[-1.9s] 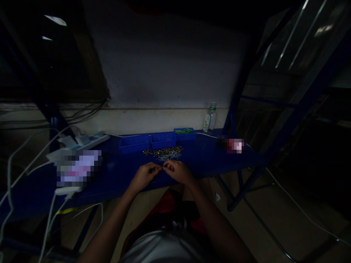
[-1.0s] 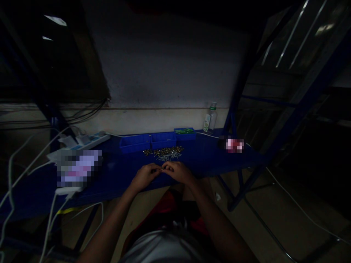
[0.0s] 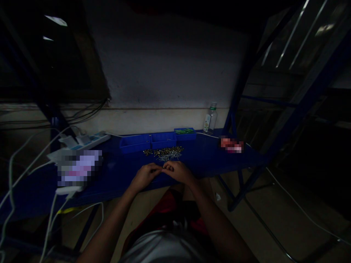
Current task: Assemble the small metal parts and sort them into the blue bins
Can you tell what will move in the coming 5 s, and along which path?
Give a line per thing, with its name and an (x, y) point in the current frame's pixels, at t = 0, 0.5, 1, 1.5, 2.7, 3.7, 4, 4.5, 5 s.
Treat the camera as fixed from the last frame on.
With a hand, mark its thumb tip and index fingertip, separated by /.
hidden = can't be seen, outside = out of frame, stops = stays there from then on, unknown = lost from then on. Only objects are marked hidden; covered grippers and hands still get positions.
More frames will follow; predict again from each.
small metal pin assembly: (162, 169) (163, 168) (163, 167) (162, 168) (142, 143) hidden hidden hidden hidden
small silver metal pin: hidden hidden hidden hidden hidden (161, 157) (164, 161) (165, 162) (166, 164)
small brass fitting: hidden hidden hidden hidden hidden hidden (177, 155) (170, 162) (167, 165)
left hand: (162, 170)/(164, 171) (161, 169)/(162, 170) (161, 169)/(162, 169) (162, 170)/(163, 171) (141, 146)/(142, 146) (159, 156)/(159, 156) (163, 165)/(166, 164) stops
right hand: (163, 171)/(164, 169) (165, 172)/(164, 169) (165, 170)/(164, 168) (164, 170)/(164, 168) (165, 168)/(164, 167) (176, 159)/(177, 157) (178, 157)/(176, 158) (172, 164)/(171, 162) (167, 165)/(168, 165)

